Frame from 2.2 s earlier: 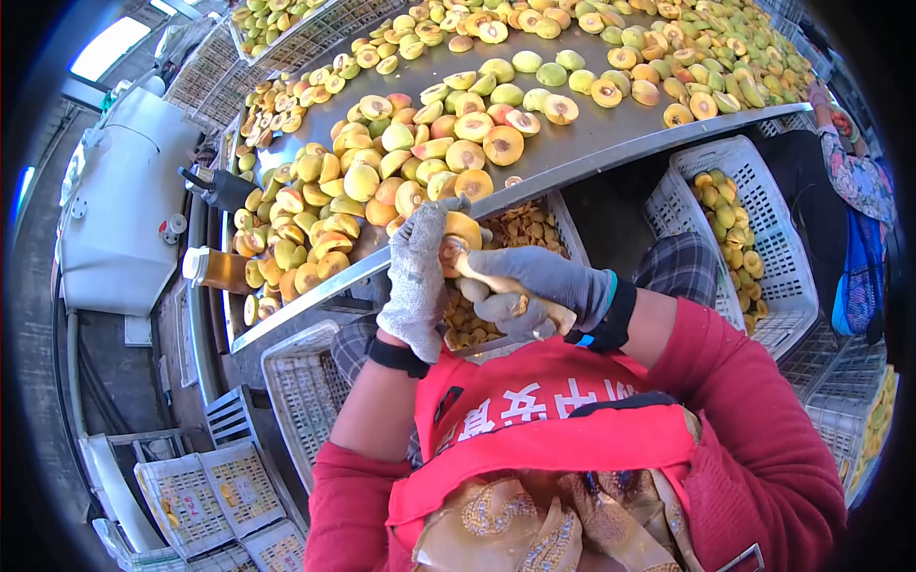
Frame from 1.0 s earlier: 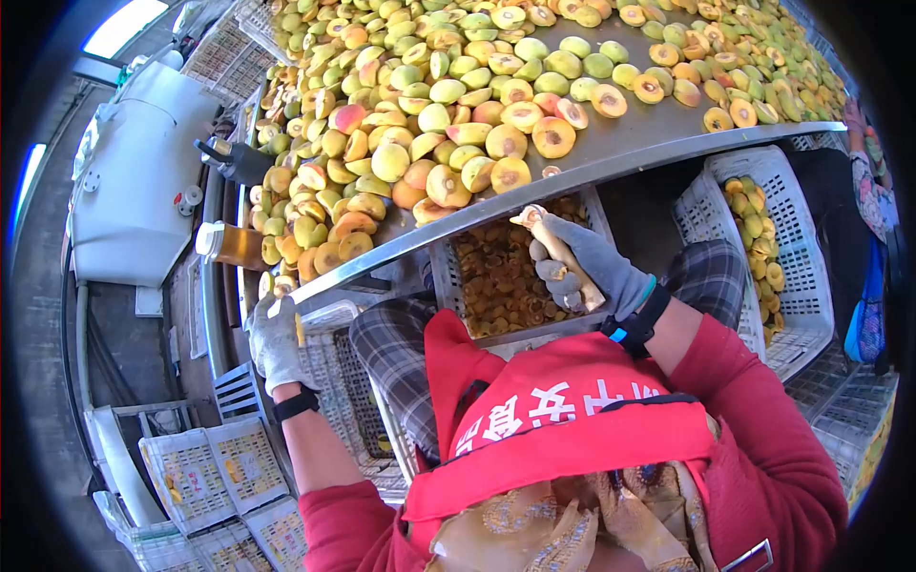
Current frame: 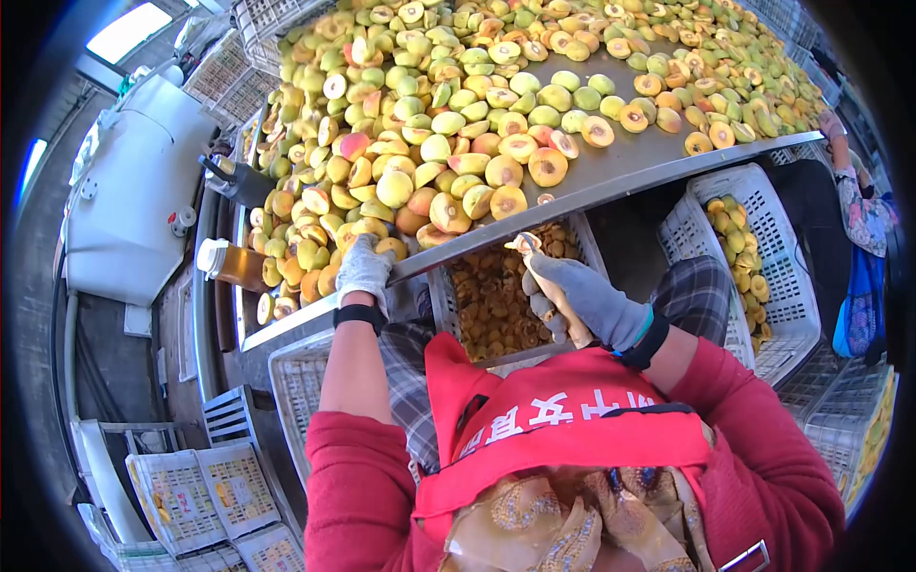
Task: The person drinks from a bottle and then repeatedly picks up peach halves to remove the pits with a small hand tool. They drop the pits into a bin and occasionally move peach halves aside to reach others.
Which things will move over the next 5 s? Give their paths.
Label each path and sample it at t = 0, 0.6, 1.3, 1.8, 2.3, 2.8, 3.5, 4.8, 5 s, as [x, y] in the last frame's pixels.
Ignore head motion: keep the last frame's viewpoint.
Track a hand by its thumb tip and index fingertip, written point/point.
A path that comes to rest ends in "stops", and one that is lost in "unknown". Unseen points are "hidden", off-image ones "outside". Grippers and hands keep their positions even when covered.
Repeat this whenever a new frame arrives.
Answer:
wooden-handled pitting tool: [547, 280] [548, 295] [554, 282] [551, 278] [528, 283] [523, 281] [509, 299] [511, 313] [525, 324]
green-skinned peach half: [368, 236] [483, 269] [483, 266] [505, 264] [474, 270] [476, 276] [482, 273] [484, 280] [508, 292]
left hand: [392, 250]/[373, 237] [449, 249]/[478, 240] [447, 252]/[466, 233] [478, 265]/[489, 236] [431, 256]/[469, 240] [443, 261]/[467, 235] [457, 262]/[457, 239] [501, 269]/[485, 243] [531, 287]/[523, 272]
right hand: [533, 257]/[532, 292] [528, 270]/[525, 305] [528, 279]/[524, 287] [527, 282]/[517, 269] [515, 308]/[521, 281] [511, 306]/[527, 276] [500, 326]/[507, 301] [496, 338]/[501, 325] [524, 354]/[530, 347]

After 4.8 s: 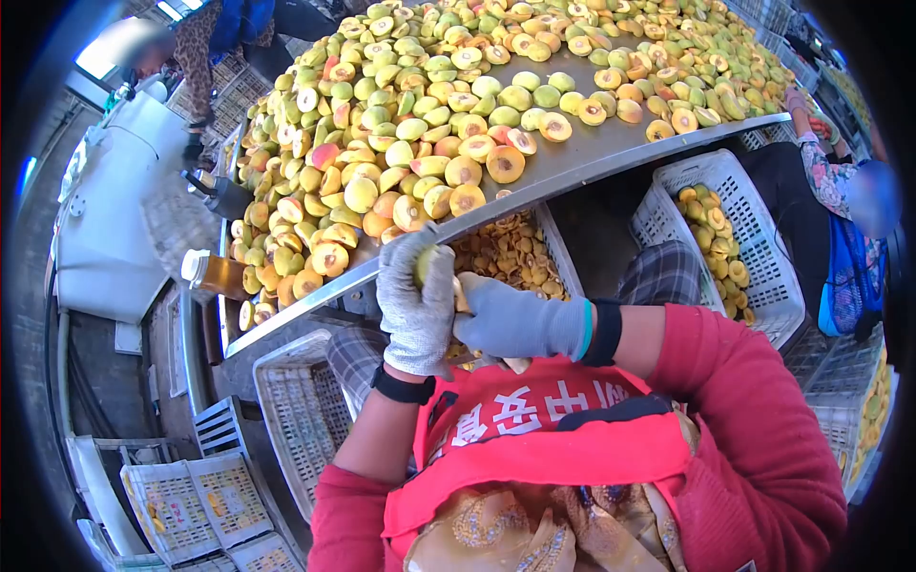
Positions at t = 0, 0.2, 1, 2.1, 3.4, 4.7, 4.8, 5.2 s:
wooden-handled pitting tool: [462, 300] [477, 311] [502, 310] [434, 307] [481, 267] [483, 261] [456, 253] [461, 261]
green-skinned peach half: [431, 267] [456, 279] [483, 263] [422, 271] hidden hidden hidden hidden
orange-fleshed peach half: [329, 259] [329, 259] [329, 259] [329, 259] [329, 259] [342, 237] [370, 239] [426, 261]
left hand: [446, 256]/[431, 234] [477, 273]/[470, 259] [503, 255]/[491, 248] [399, 245]/[431, 238] [372, 434]/[366, 430] [345, 235]/[329, 225] [367, 232]/[354, 221] [385, 248]/[411, 228]
right hand: [447, 323]/[454, 313] [477, 339]/[485, 334] [499, 333]/[500, 317] [431, 331]/[442, 334] [476, 240]/[473, 276] [468, 268]/[471, 274] [444, 272]/[447, 272] [453, 280]/[461, 269]

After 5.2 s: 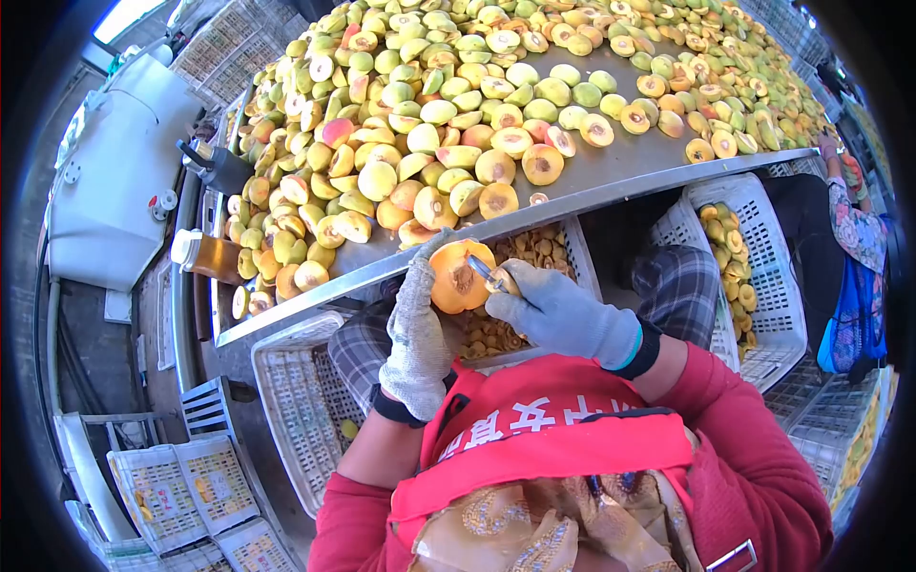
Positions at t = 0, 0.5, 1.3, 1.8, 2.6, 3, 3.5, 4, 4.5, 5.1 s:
wooden-handled pitting tool: [502, 283] [492, 293] [492, 296] [499, 317] [555, 287] [579, 277] [561, 292] [507, 280] [506, 287] [495, 312]
orange-fleshed peach half: [459, 276] [462, 280] [467, 272] [479, 289] [480, 249] [287, 374] hidden hidden hidden hidden
yellow peach half: [353, 226] [353, 226] [353, 226] [353, 226] [353, 226] [353, 226] [354, 228] [453, 270] [455, 289] [455, 297]
left hand: [416, 261]/[445, 235] [425, 266]/[441, 237] [440, 253]/[450, 227] [490, 271]/[500, 259] [457, 227]/[461, 211] [281, 335]/[262, 319] [362, 238]/[335, 211] [453, 262]/[453, 238] [424, 278]/[446, 244] [440, 280]/[449, 253]
right hand: [493, 305]/[500, 291] [481, 314]/[484, 294] [484, 309]/[481, 291] [491, 339]/[498, 340] [546, 269]/[538, 298] [571, 257]/[559, 285] [553, 279]/[545, 302] [487, 289]/[483, 285] [496, 312]/[511, 284] [488, 340]/[493, 311]

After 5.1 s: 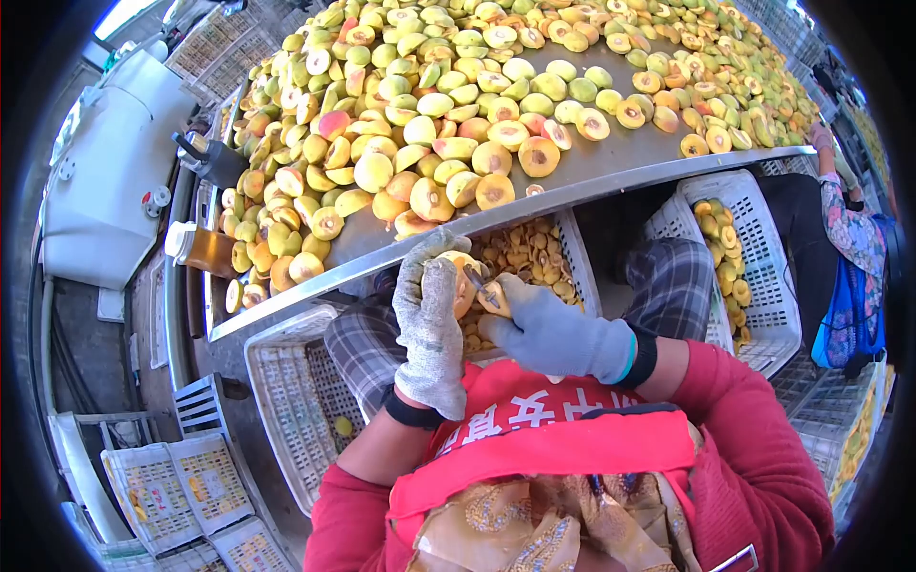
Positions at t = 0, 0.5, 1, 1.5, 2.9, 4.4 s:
wooden-handled pitting tool: [494, 299] [494, 300] [500, 297] [492, 297] [498, 297] [554, 301]
yellow peach half: [455, 282] [472, 282] [472, 262] [484, 264] [492, 258] hidden
left hand: [439, 265]/[448, 239] [484, 277]/[456, 238] [479, 262]/[462, 228] [478, 233]/[489, 224] [466, 227]/[493, 220] [440, 202]/[415, 180]
right hand: [487, 327]/[492, 299] [502, 324]/[504, 294] [493, 327]/[490, 308] [494, 331]/[495, 324] [489, 329]/[503, 337] [543, 273]/[544, 317]

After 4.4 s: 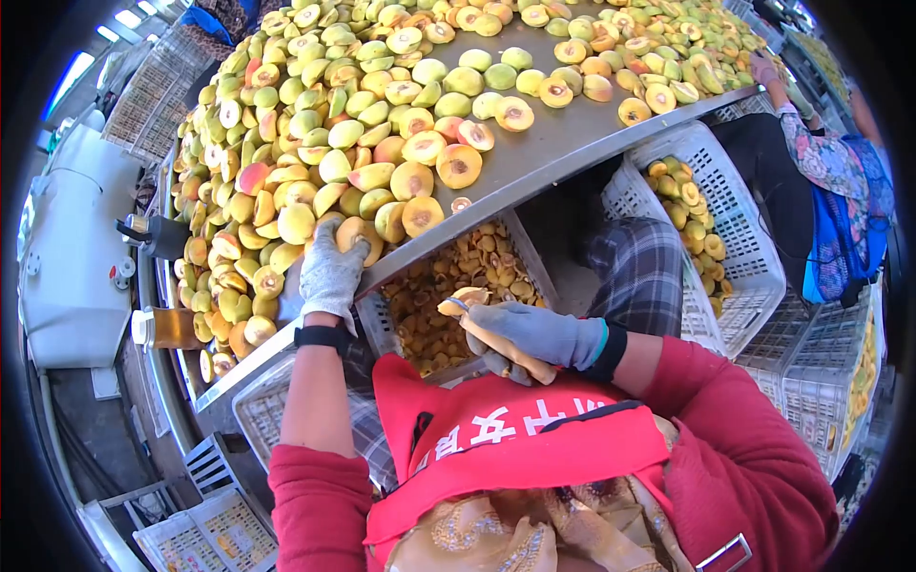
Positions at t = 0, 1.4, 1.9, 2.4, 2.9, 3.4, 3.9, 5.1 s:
wooden-handled pitting tool: [490, 335] [413, 340] [411, 354] [421, 372] [421, 369] [418, 373] [421, 356] [414, 320]
large yellow peach half: [359, 239] [379, 342] [382, 348] [386, 348] [391, 339] [399, 333] [342, 316] hidden
yellow-orange peach half: [391, 222] [391, 222] [391, 222] [391, 222] [391, 222] [391, 222] hidden [365, 314]
left hand: [364, 243]/[335, 223] [360, 345]/[355, 309] [355, 344]/[360, 311] [372, 340]/[374, 311] [393, 333]/[399, 304] [372, 328]/[397, 289] [294, 304]/[332, 276] [332, 321]/[358, 288]
right hand: [470, 309]/[483, 351] [402, 361]/[413, 340] [403, 381]/[414, 363] [423, 394]/[425, 370] [434, 391]/[433, 362] [417, 407]/[437, 406] [420, 396]/[431, 392] [399, 345]/[404, 340]

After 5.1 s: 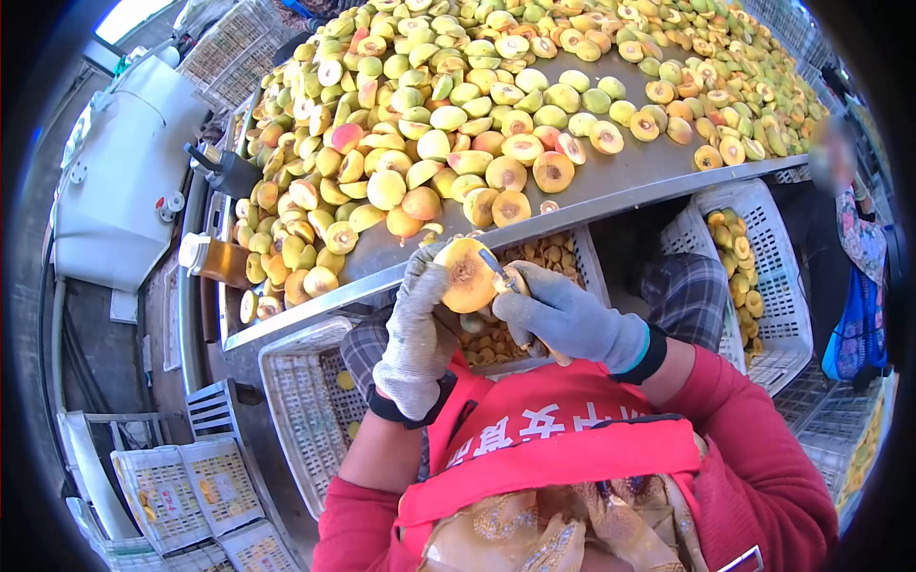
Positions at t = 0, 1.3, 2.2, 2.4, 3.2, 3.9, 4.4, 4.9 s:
wooden-handled pitting tool: [515, 287] [516, 318] [528, 322] [530, 333] [561, 302] [511, 280] [505, 296] [497, 319]
yellow-orange peach half: [465, 275] [484, 284] [499, 267] [478, 262] hidden hidden hidden hidden
orange-fleshed peach half: hidden hidden hidden hidden hidden [435, 265] [465, 287] [473, 299]
left hand: [437, 271]/[463, 250] [483, 275]/[509, 251] [454, 255]/[489, 229] [420, 244]/[477, 231] [382, 191]/[353, 158] [380, 242]/[428, 215] [422, 277]/[443, 237] [432, 285]/[457, 254]
right hand: [498, 307]/[498, 306] [500, 343]/[508, 350] [521, 326]/[514, 350] [534, 337]/[533, 362] [552, 311]/[553, 324] [501, 302]/[509, 303] [490, 325]/[497, 298] [485, 342]/[486, 311]

